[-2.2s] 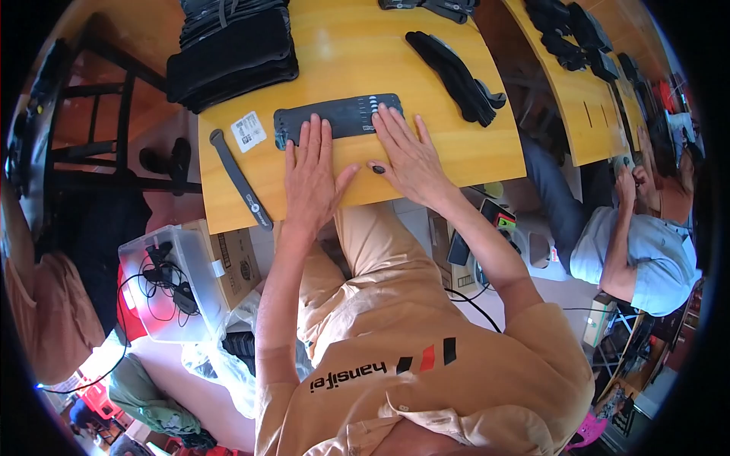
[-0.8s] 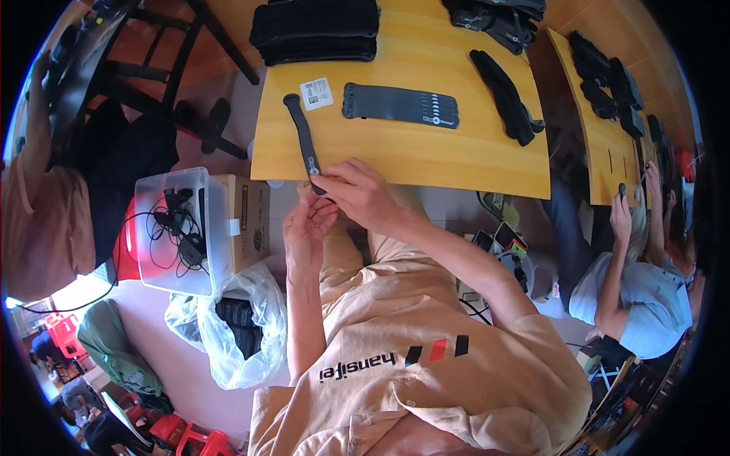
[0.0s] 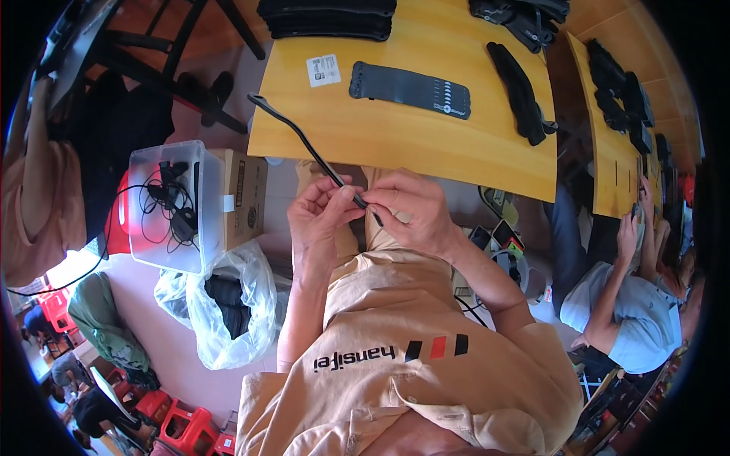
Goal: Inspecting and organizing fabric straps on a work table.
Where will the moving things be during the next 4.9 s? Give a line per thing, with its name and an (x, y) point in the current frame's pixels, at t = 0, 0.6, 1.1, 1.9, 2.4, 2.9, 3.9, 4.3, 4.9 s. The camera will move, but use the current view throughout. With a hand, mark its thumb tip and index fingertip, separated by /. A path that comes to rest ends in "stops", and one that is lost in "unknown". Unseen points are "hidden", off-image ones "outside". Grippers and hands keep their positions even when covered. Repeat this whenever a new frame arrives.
dark gray fabric strap with white logo: (308, 145) (309, 148) (327, 136) (326, 132) (330, 130) (322, 132) (328, 147) (325, 159) (320, 173)
left hand: (347, 187)/(347, 178) (355, 189)/(351, 180) (357, 175)/(361, 178) (356, 182)/(364, 179) (348, 186)/(359, 187) (350, 176)/(354, 187) (343, 196)/(337, 216) (358, 195)/(348, 217) (343, 198)/(347, 228)
right hand: (377, 207)/(371, 197) (380, 203)/(373, 195) (375, 186)/(373, 179) (370, 182)/(365, 175) (366, 191)/(359, 178) (365, 180)/(361, 174) (359, 200)/(363, 194) (365, 191)/(363, 199) (351, 205)/(359, 208)

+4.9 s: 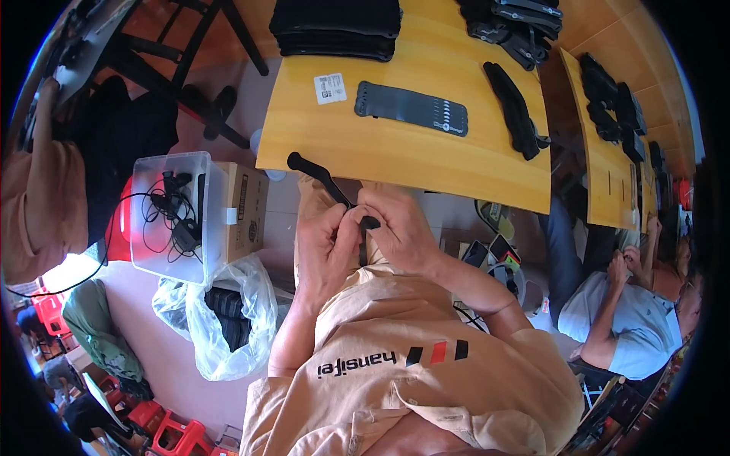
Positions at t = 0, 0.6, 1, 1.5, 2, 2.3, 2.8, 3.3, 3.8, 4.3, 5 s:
dark gray fabric strap with white logo: (330, 185) (445, 202) (369, 207) (298, 106) stops
dark gray fabric strap with white logo: hidden (119, 307) (173, 249) (203, 236) (312, 221) (330, 244) (401, 176) (407, 139) (405, 130) stops
left hand: (351, 209)/(353, 238) (118, 306)/(124, 320) (144, 275)/(157, 293) (177, 277)/(197, 293) (328, 264)/(342, 267) (322, 246)/(319, 204) (349, 160)/(351, 153) (353, 129)/(352, 126) (355, 121)/(347, 119) (350, 120)/(345, 120) (349, 116)/(345, 117)
right hand: (359, 215)/(365, 218) (478, 191)/(469, 191) (410, 197)/(404, 201) (322, 156)/(315, 138) (314, 251)/(298, 246) (386, 259)/(380, 268) (460, 198)/(448, 199) (464, 155)/(460, 147) (461, 147)/(464, 141) stops

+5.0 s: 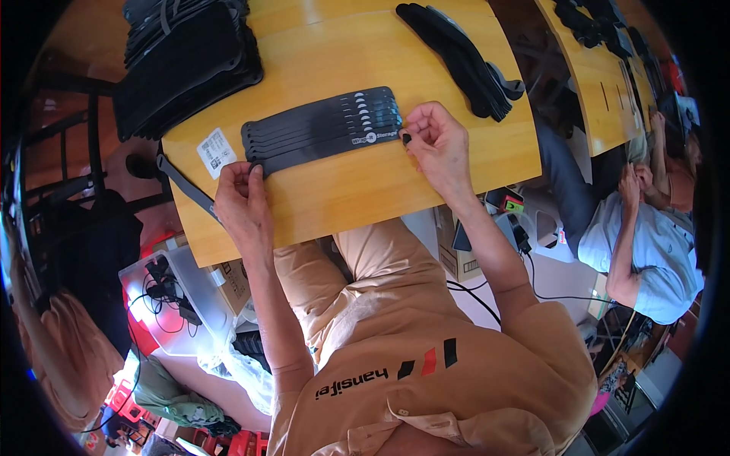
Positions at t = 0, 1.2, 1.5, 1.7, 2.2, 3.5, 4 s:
right hand: (406, 134)/(409, 122) (405, 131)/(407, 124) (405, 131)/(407, 123) (405, 131)/(406, 123) (406, 128)/(408, 121) (369, 157)/(368, 113) (367, 159)/(359, 110)

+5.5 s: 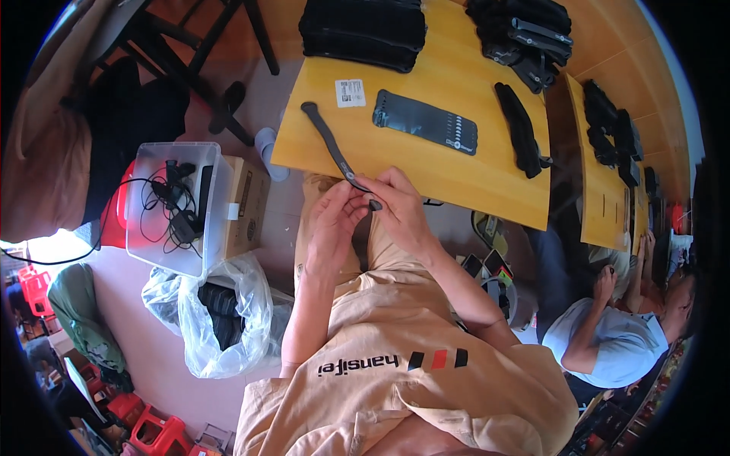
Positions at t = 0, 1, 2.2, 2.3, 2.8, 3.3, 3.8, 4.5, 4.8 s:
dark gray fabric strap with white logo: (333, 147) (354, 155) (357, 145) (357, 146) (358, 147) (356, 148) (360, 150) (355, 149) (353, 150)
left hand: (336, 183)/(353, 181) (365, 192)/(370, 192) (362, 203)/(357, 193) (362, 202)/(357, 192) (355, 202)/(353, 193) (348, 202)/(348, 193) stops
right hand: (370, 200)/(360, 180) (395, 211)/(389, 203) (377, 197)/(374, 192) (376, 198)/(373, 192) (369, 198)/(367, 195) (363, 202)/(368, 199) (362, 207)/(369, 205) (362, 200)/(362, 190) (362, 202)/(359, 192)

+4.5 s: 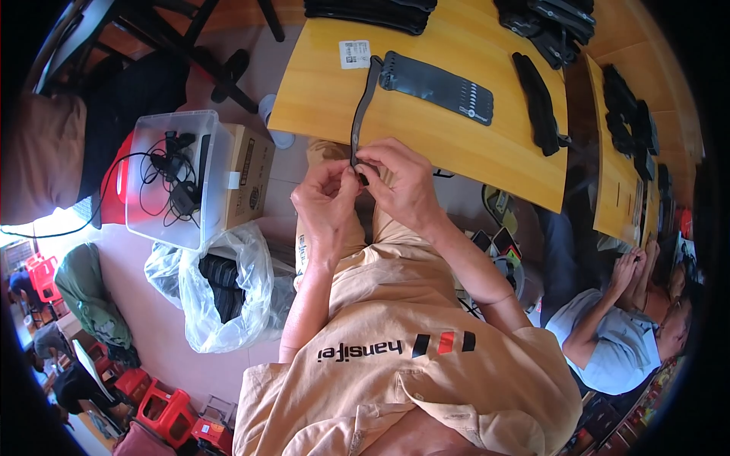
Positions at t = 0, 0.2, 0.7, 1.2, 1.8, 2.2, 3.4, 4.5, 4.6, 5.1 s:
dark gray fabric strap with white logo: (360, 112) (359, 113) (351, 106) (330, 91) (271, 57) (254, 101) (304, 118) (296, 116) stops
left hand: (349, 168)/(351, 163) (348, 170)/(350, 165) (332, 161)/(336, 161) (276, 128)/(279, 132) (212, 79)/(212, 89) (222, 165)/(226, 165) (320, 175)/(318, 176) (326, 162)/(326, 167) stops
right hand: (366, 166)/(366, 156) (366, 169)/(363, 158) (357, 160)/(350, 147) (385, 88)/(389, 57) (383, 89)/(388, 57) (394, 94)/(395, 68) (332, 175)/(328, 164) (338, 165)/(336, 160) stops

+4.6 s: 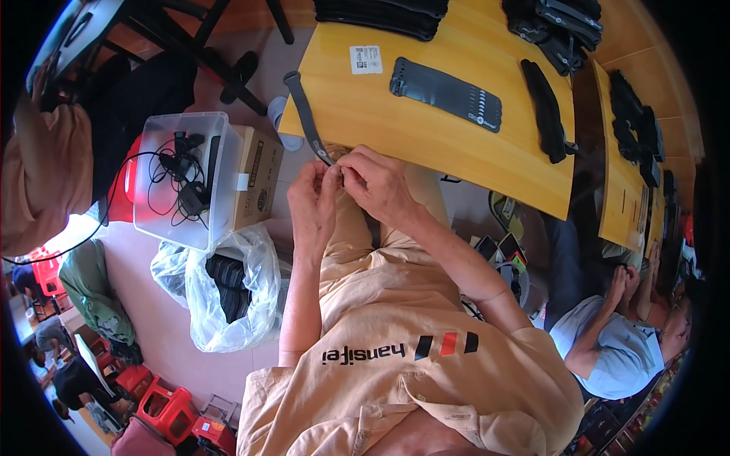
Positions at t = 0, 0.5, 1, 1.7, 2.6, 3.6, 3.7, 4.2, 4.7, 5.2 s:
dark gray fabric strap with white logo: (306, 119) (308, 119) (316, 116) (327, 118) (320, 119) (318, 117) (318, 119) (331, 123) (342, 163) (326, 205)
left hand: (335, 167)/(335, 170) (335, 170)/(340, 172) (336, 168)/(344, 169) (332, 179)/(338, 181) (318, 175)/(328, 182) (326, 172)/(326, 183) (324, 172)/(323, 184) (327, 180)/(329, 191) (305, 207)/(308, 217) (313, 192)/(323, 214)
right hand: (346, 170)/(345, 165) (349, 172)/(348, 165) (351, 172)/(350, 166) (344, 180)/(345, 177) (332, 183)/(337, 179) (341, 171)/(339, 168) (341, 171)/(338, 167) (350, 177)/(350, 173) (329, 194)/(333, 212) (334, 192)/(330, 206)

